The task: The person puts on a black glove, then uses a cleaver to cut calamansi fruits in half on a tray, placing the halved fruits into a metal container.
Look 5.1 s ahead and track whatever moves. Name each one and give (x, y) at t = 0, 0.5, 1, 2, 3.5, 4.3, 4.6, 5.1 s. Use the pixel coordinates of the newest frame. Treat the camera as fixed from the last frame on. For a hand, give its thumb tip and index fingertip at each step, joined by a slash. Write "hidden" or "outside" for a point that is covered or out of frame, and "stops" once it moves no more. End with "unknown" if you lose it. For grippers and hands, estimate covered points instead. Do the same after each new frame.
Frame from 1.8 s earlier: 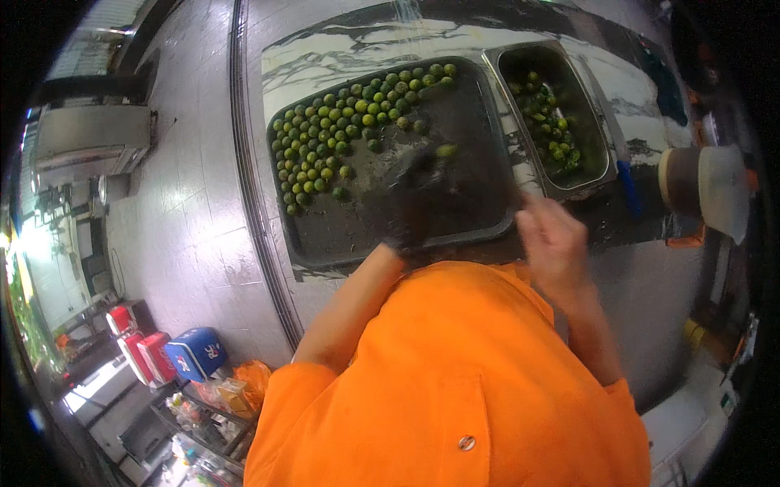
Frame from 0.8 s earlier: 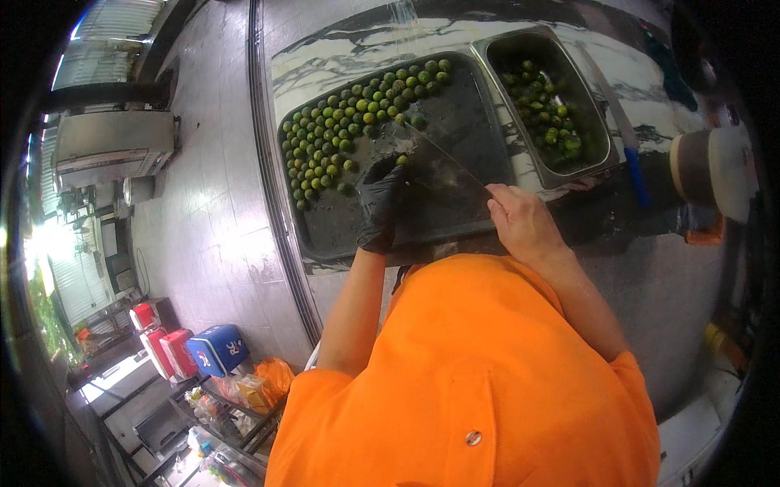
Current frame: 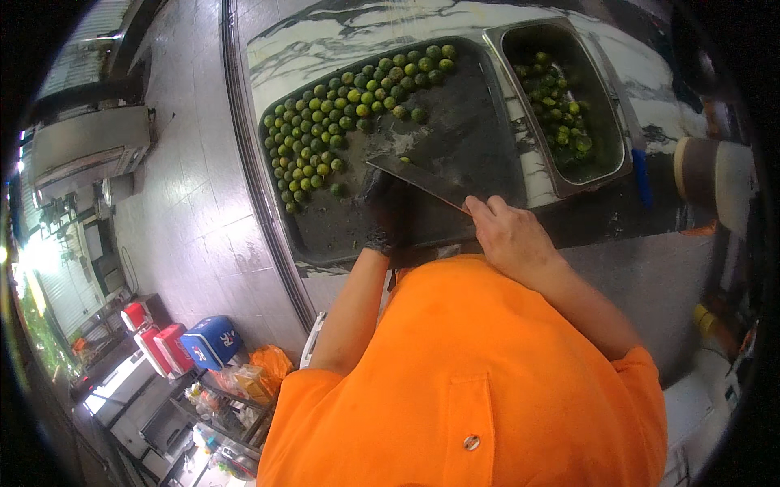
cleaver: (418, 180) (392, 173) (391, 167) (631, 140) (417, 181) (383, 158) (532, 107) (551, 147)
green calamansi fruit: (366, 124) (366, 124) (366, 124) (366, 124) (402, 162) (465, 150) (496, 145) hidden
left hand: (400, 178)/(403, 168) (412, 185)/(413, 180) (415, 182)/(411, 172) (443, 122)/(435, 102) (404, 178)/(404, 169) (408, 173)/(406, 163) (471, 162)/(464, 140) (385, 107)/(386, 94)
right hand: (481, 226)/(474, 203) (462, 213)/(453, 192) (458, 202)/(454, 192) (621, 229)/(613, 220) (478, 224)/(472, 204) (447, 192)/(441, 180) (572, 210)/(565, 202) (581, 228)/(580, 207)

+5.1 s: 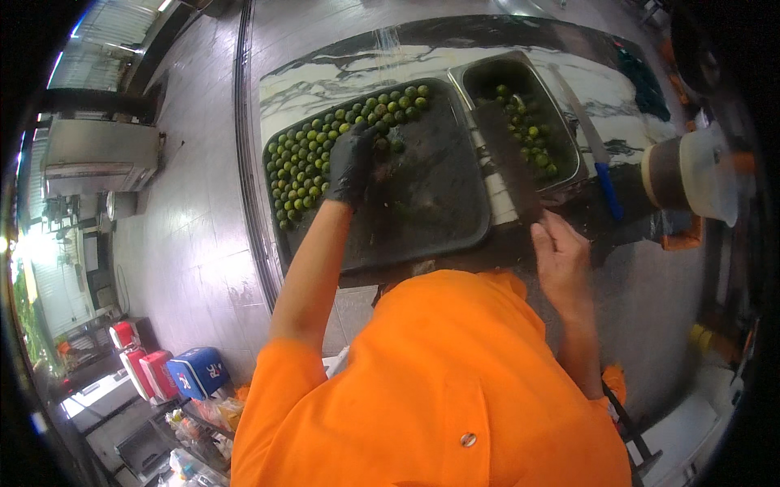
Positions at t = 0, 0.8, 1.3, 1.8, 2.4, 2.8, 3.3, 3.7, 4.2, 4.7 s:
cleaver: (506, 158) (482, 157) (466, 164) (442, 189) (432, 178) (432, 178) (430, 176) stops
left hand: (373, 142)/(374, 131) (380, 147)/(366, 143) (393, 206)/(390, 191) (398, 198)/(398, 200) (410, 203)/(405, 191) (396, 208)/(394, 197) (394, 211)/(395, 197) (397, 198)/(392, 191) stops
right hand: (540, 225)/(539, 210) (492, 226)/(491, 215) (473, 229)/(475, 223) (482, 231)/(479, 218) (476, 217)/(473, 204) (475, 219)/(472, 206) (474, 216)/(471, 202) (472, 213)/(470, 200) stops

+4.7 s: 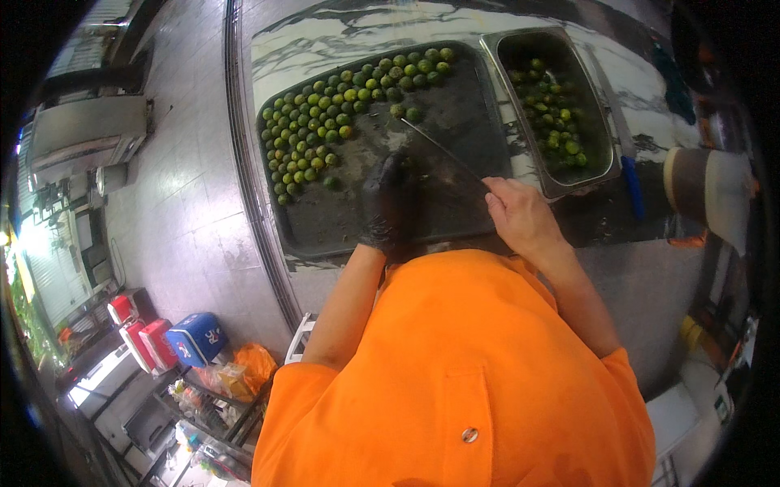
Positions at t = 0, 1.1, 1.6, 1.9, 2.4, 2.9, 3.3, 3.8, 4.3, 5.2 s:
cleaver: (442, 149) (445, 148) (441, 146) (439, 146) (434, 149) (420, 169) (406, 161) (406, 159) (455, 153) (467, 170)
yellow-green calamansi fruit: (345, 131) (345, 131) (345, 131) (345, 131) (345, 131) (345, 131) (345, 131) (345, 131) (345, 131) (376, 143)
left hand: (413, 174)/(408, 159) (399, 177)/(392, 169) (408, 172)/(399, 162) (411, 173)/(403, 158) (413, 175)/(413, 162) (414, 178)/(415, 166) (422, 178)/(422, 166) (420, 173)/(417, 160) (419, 160)/(413, 153) (354, 128)/(352, 124)
right hand: (491, 196)/(488, 181) (492, 195)/(489, 179) (490, 195)/(487, 179) (488, 193)/(484, 177) (486, 197)/(483, 181) (482, 222)/(478, 197) (464, 210)/(461, 193) (465, 205)/(463, 195) (499, 202)/(496, 183) (487, 234)/(493, 213)

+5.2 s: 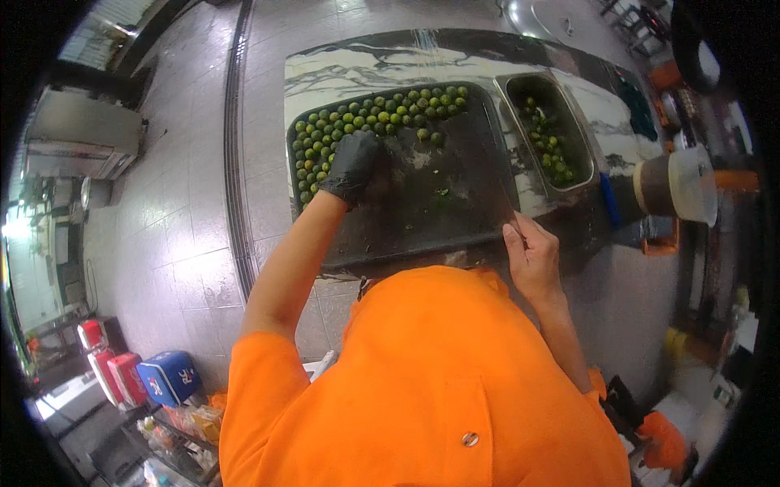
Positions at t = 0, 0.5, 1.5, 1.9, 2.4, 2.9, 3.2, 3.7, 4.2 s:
cleaver: (490, 177) (482, 186) (477, 186) (466, 180) (449, 179) (443, 180) (462, 177) (436, 193) (435, 195)
yellow-green calamansi fruit: (406, 160) (425, 166) (414, 159) (411, 163) (419, 170) (418, 173) (417, 176) (416, 184) (416, 185)
left hand: (375, 153)/(372, 150) (418, 167)/(426, 157) (410, 164)/(421, 150) (403, 169)/(411, 153) (419, 179)/(417, 172) (420, 187)/(415, 180) (421, 182)/(412, 176) (414, 200)/(411, 193) (417, 202)/(412, 197)
right hand: (510, 226)/(510, 212) (502, 235)/(505, 222) (504, 242)/(503, 226) (500, 235)/(499, 218) (486, 231)/(485, 215) (484, 232)/(482, 214) (498, 225)/(496, 210) (484, 235)/(479, 216) (484, 233)/(478, 216)

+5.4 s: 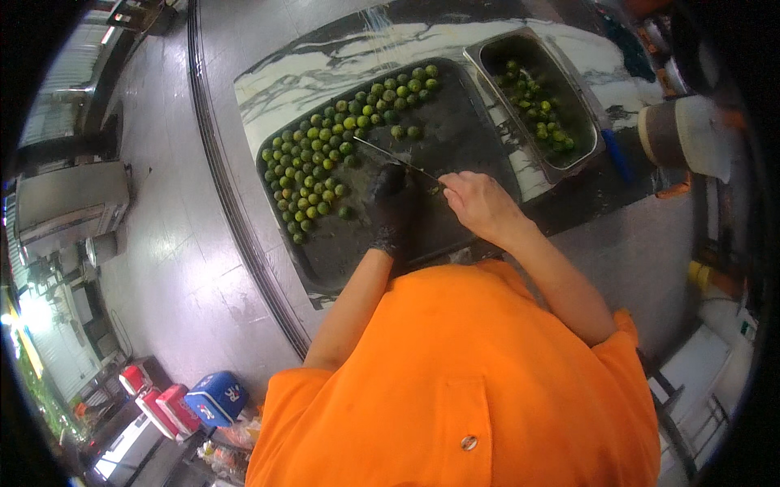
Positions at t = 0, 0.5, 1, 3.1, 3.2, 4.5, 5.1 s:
cleaver: (396, 159) (549, 189) (611, 129) (429, 199) (428, 199) (374, 179) (388, 174)
yellow-green calamansi fruit: (403, 161) (418, 169) hidden hidden hidden hidden hidden
green calamansi fruit: (414, 131) (414, 131) (414, 131) (400, 181) (400, 182) (399, 184) (393, 178)
left hand: (413, 177)/(408, 175) (421, 170)/(406, 155) (502, 146)/(492, 119) (406, 199)/(404, 191) (406, 199)/(404, 192) (412, 203)/(409, 194) (399, 188)/(395, 183)
right hand: (452, 194)/(448, 182) (550, 254)/(548, 252) (609, 200)/(604, 204) (492, 234)/(480, 211) (492, 234)/(481, 211) (441, 206)/(435, 195) (450, 200)/(443, 187)

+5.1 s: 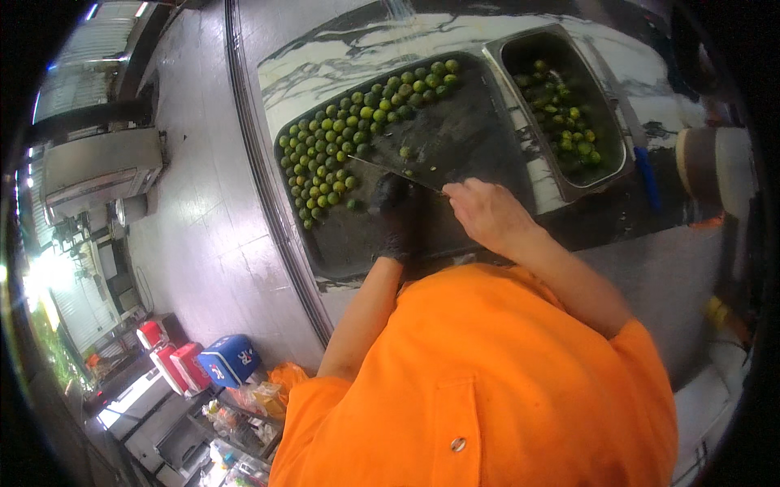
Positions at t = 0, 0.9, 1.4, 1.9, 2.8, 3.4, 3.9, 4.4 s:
cleaver: (395, 172) (508, 161) (427, 173) (426, 179) (411, 169) (408, 149) (648, 140) (639, 153)
green calamansi fruit: (406, 152) (412, 155) (414, 157) (414, 169) (413, 167) (414, 160) hidden hidden
left hand: (413, 184)/(410, 178) (408, 159)/(407, 154) (417, 178)/(412, 169) (418, 187)/(415, 175) (422, 180)/(413, 167) (417, 166)/(413, 165) (430, 143)/(422, 126) (515, 113)/(506, 104)
right hand: (456, 204)/(451, 189) (549, 225)/(545, 203) (486, 221)/(481, 199) (488, 226)/(481, 204) (475, 208)/(473, 199) (461, 187)/(462, 182) (645, 219)/(634, 231) (633, 231)/(624, 241)

